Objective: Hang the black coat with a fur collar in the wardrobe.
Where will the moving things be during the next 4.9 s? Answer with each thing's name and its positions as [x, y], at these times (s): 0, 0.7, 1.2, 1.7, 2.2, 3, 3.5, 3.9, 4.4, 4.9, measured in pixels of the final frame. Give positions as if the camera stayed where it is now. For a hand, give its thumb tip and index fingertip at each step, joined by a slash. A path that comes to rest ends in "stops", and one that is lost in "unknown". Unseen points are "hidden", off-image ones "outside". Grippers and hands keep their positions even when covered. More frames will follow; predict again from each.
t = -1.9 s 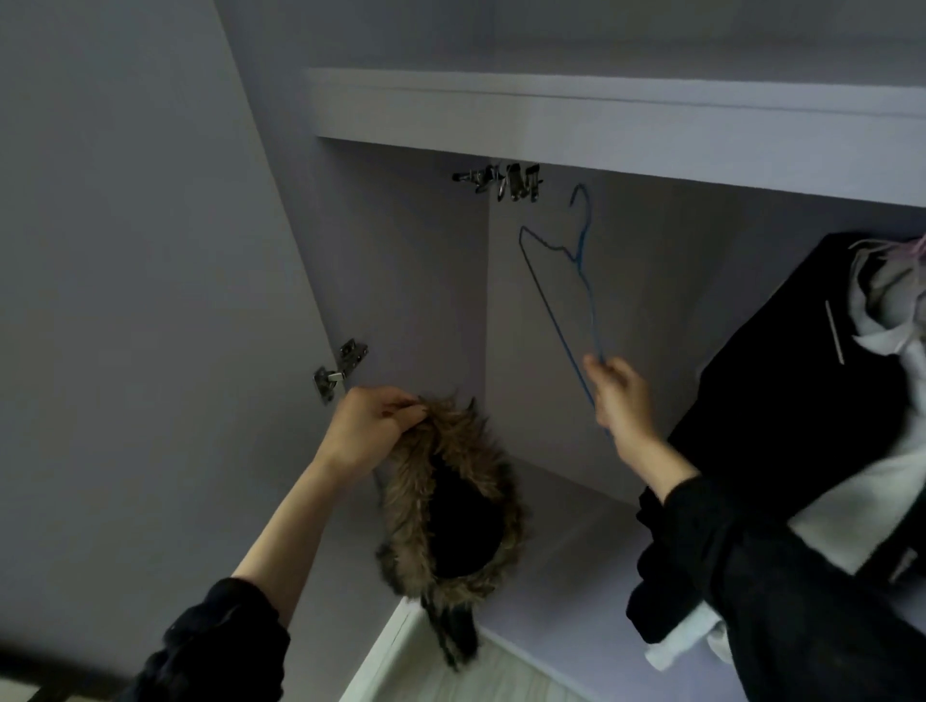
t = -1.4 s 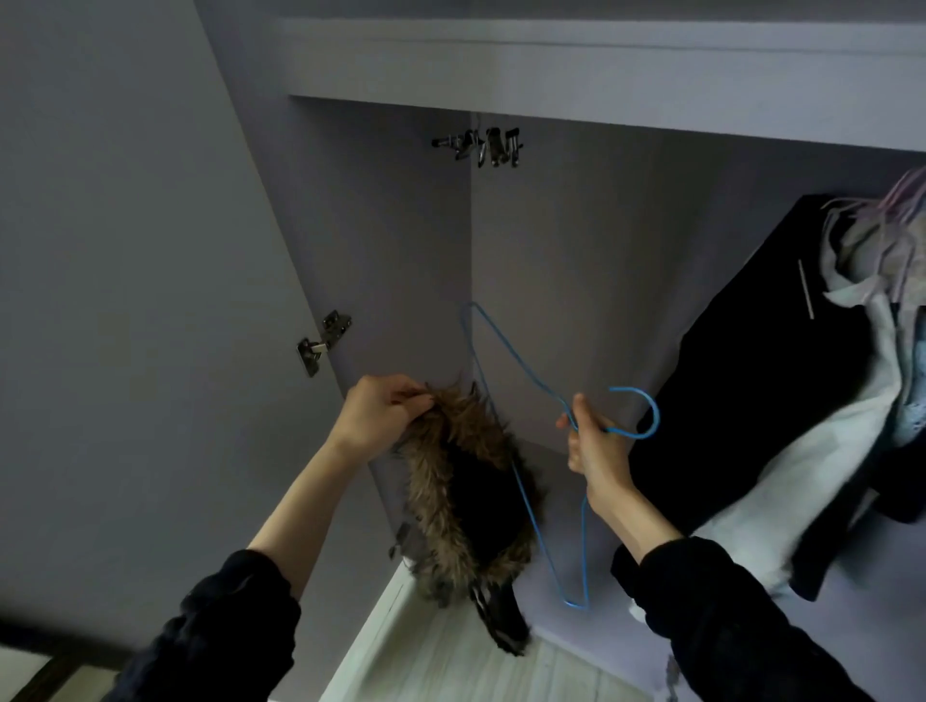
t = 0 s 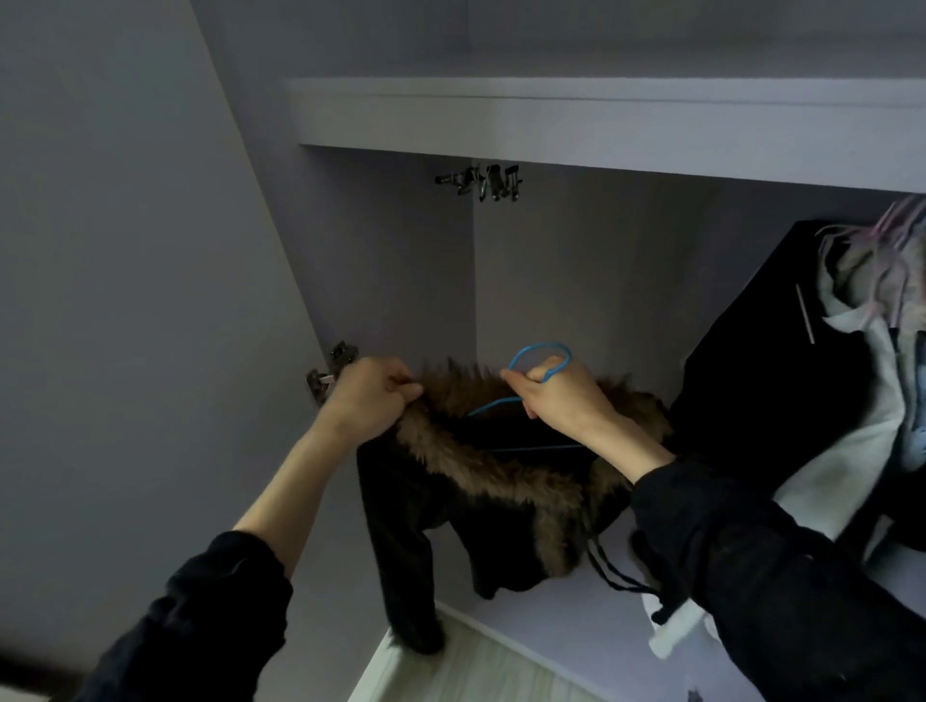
black coat with fur collar: [492, 485] [498, 446] [503, 441] [454, 474] [442, 480] [461, 466] [500, 448] [532, 443] [515, 469] [506, 481]
blue wire hanger: [524, 408] [592, 382] [629, 388] [567, 401] [547, 403] [486, 395] [478, 331] [510, 349] [531, 358] [547, 365]
left hand: [415, 384]/[413, 393] [410, 407]/[396, 386] [370, 351]/[382, 352] [479, 379]/[475, 368] [438, 383]/[456, 383] [388, 366]/[412, 365] [381, 355]/[405, 339] [397, 396]/[418, 367] [419, 383]/[437, 366] [437, 378]/[455, 369]
right hand: [500, 363]/[533, 412] [576, 330]/[593, 366] [596, 333]/[612, 376] [546, 338]/[554, 391] [512, 369]/[522, 402] [489, 396]/[497, 391] [647, 369]/[647, 347] [682, 372]/[674, 364] [604, 405]/[581, 374] [527, 342]/[524, 360]

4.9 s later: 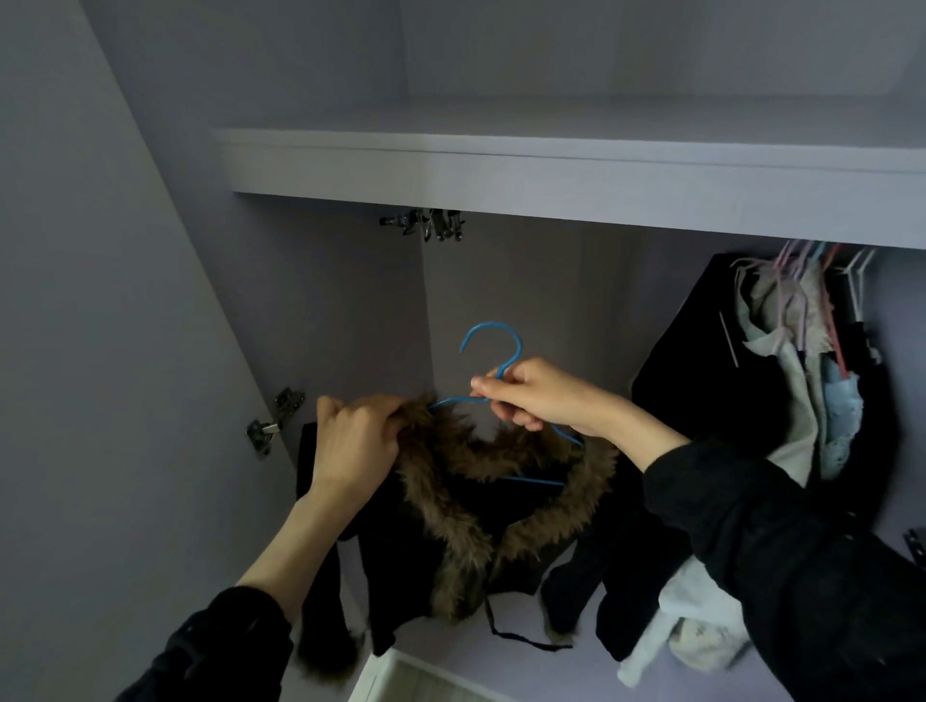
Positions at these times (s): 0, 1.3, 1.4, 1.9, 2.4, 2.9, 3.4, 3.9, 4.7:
black coat with fur collar: [456, 528] [653, 488] [666, 486] [687, 460] [707, 437] [709, 437] [737, 408] [737, 408] hidden
blue wire hanger: [492, 405] [666, 350] [673, 331] hidden hidden hidden [787, 280] hidden hidden
left hand: [383, 424]/[402, 413] [594, 296]/[642, 208] [586, 292]/[643, 206] [577, 288]/[646, 203] [578, 290]/[648, 201] [564, 295]/[644, 205] [530, 388]/[549, 316] outside unknown
right hand: [470, 383]/[469, 401] [678, 346]/[660, 331] [684, 330]/[674, 308] unknown

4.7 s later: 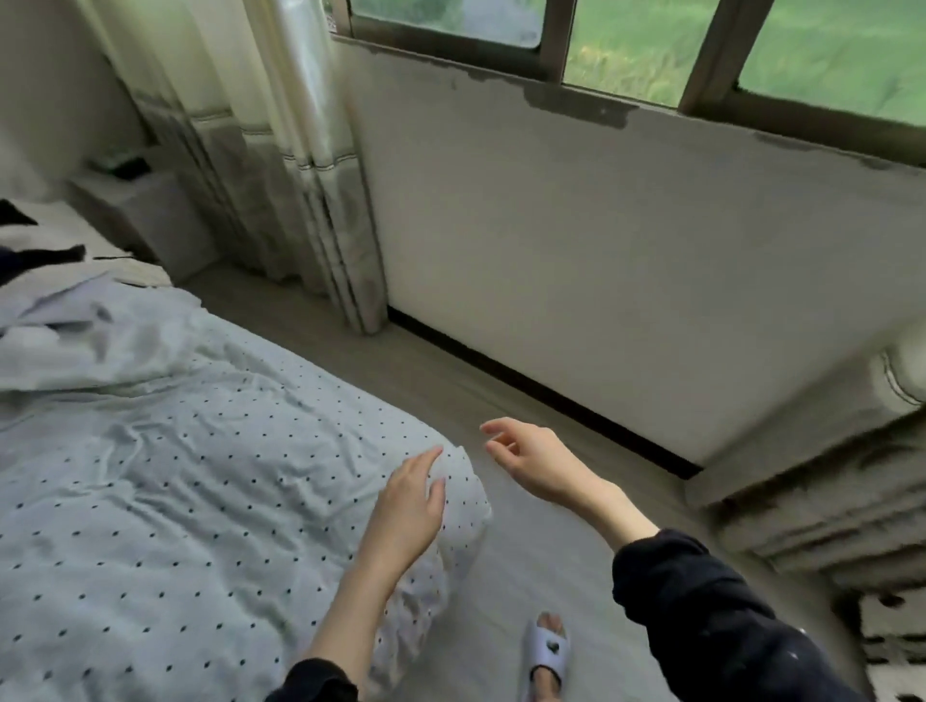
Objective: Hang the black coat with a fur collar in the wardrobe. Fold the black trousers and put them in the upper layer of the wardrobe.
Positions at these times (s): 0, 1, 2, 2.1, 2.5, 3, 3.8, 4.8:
black trousers: [32, 261] [32, 261] [32, 261] [32, 261] [32, 261] outside outside [56, 344]
left hand: [437, 472]/[441, 439] [261, 234]/[247, 232] [78, 266]/[63, 278] [47, 266]/[33, 277] outside outside outside [131, 343]/[126, 363]
right hand: [487, 440]/[479, 426] [293, 206]/[286, 214] [64, 224]/[65, 238] [29, 225]/[31, 238] outside outside outside [5, 338]/[13, 350]

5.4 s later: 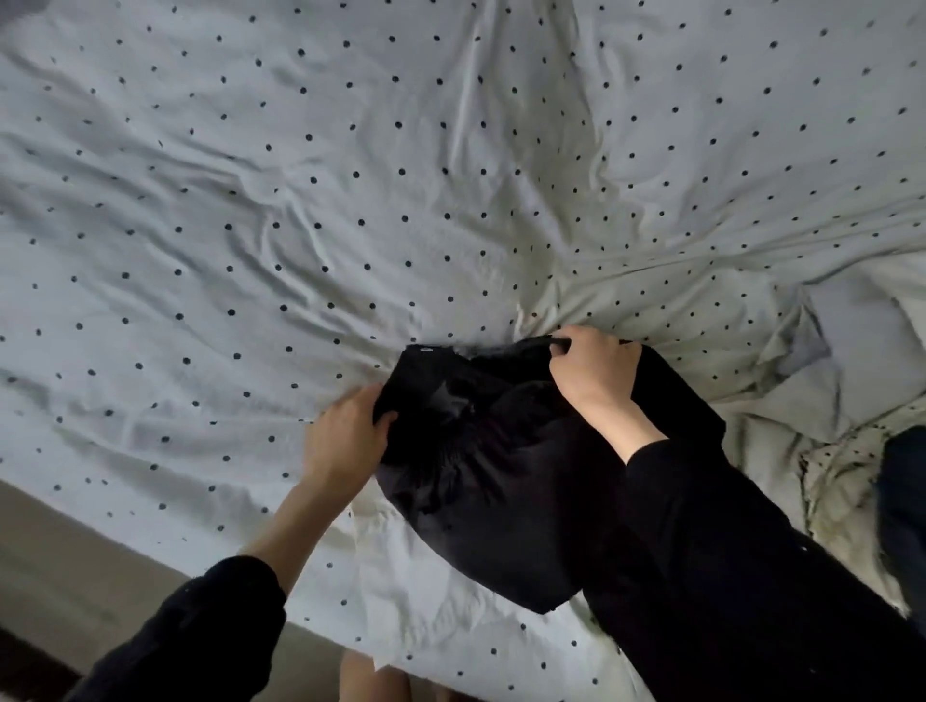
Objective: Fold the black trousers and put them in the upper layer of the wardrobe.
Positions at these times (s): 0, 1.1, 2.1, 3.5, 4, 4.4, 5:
black trousers: [535, 478] [526, 458] [506, 457] [471, 530] [470, 526] [464, 521] [460, 350]
left hand: [387, 403]/[380, 400] [368, 498]/[368, 435] [320, 445]/[320, 429] [133, 701]/[157, 636] [139, 656]/[154, 625] [121, 651]/[134, 618] unknown
right hand: [562, 339]/[555, 335] [474, 529]/[490, 432] [531, 360]/[548, 341] [356, 457]/[348, 415] [217, 432]/[224, 392] [244, 399]/[226, 422] unknown

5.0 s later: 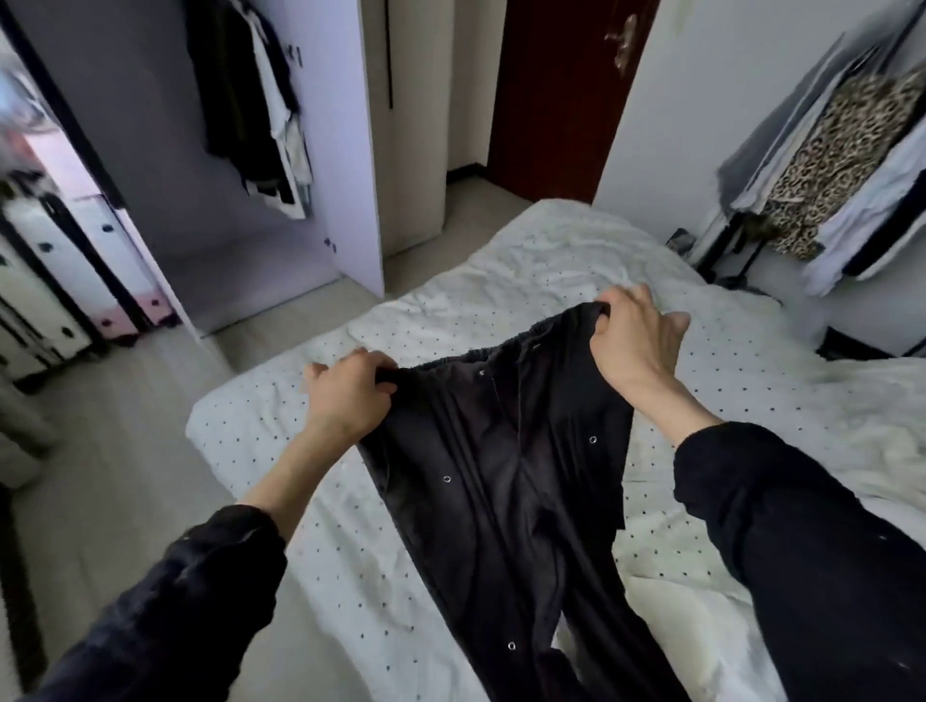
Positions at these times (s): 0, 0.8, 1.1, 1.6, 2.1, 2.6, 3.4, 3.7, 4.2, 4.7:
black trousers: [521, 499] [491, 466] [475, 417] [477, 472] [477, 472] [486, 512] [480, 524] [486, 541] [472, 535] [465, 543]
left hand: [383, 376]/[392, 360] [387, 315]/[388, 310] [379, 237]/[382, 222] [402, 426]/[401, 405] [431, 587]/[417, 556] outside/[451, 683] outside outside outside outside
right hand: [611, 321]/[598, 297] [556, 276]/[541, 262] [515, 220]/[515, 203] [463, 412]/[468, 391] [484, 582]/[489, 549] outside outside outside outside outside

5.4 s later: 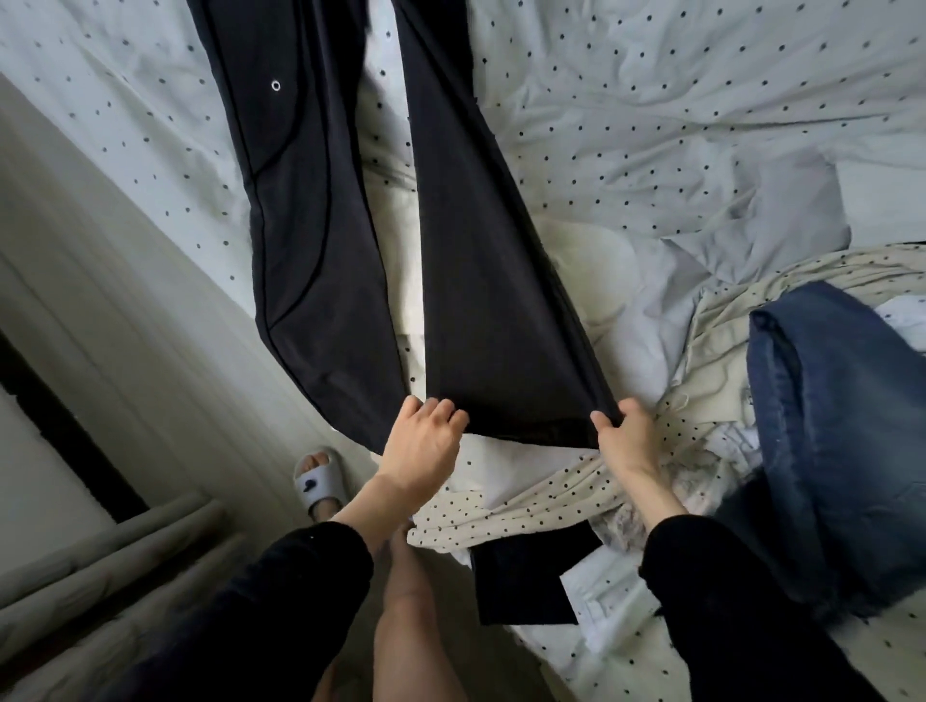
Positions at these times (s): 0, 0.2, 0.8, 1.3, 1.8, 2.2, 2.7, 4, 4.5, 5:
black trousers: [427, 210] [415, 206] [366, 180] [363, 198] [362, 213] [364, 207] [345, 232] [403, 238] [388, 236] [345, 222]
left hand: [425, 453]/[443, 443] [427, 505]/[446, 493] [493, 386]/[488, 405] [367, 434]/[359, 449] [353, 455]/[366, 450] [376, 444]/[383, 454] [273, 459]/[275, 472] [360, 488]/[350, 473] [309, 345]/[287, 344] [344, 396]/[348, 411]
right hand: [596, 411]/[612, 405] [607, 438]/[623, 432] [502, 459]/[489, 433] [458, 418]/[462, 411] [411, 428]/[421, 437] [545, 405]/[541, 418] [440, 435]/[435, 447] [526, 430]/[536, 394] [412, 419]/[416, 378] [353, 481]/[383, 455]

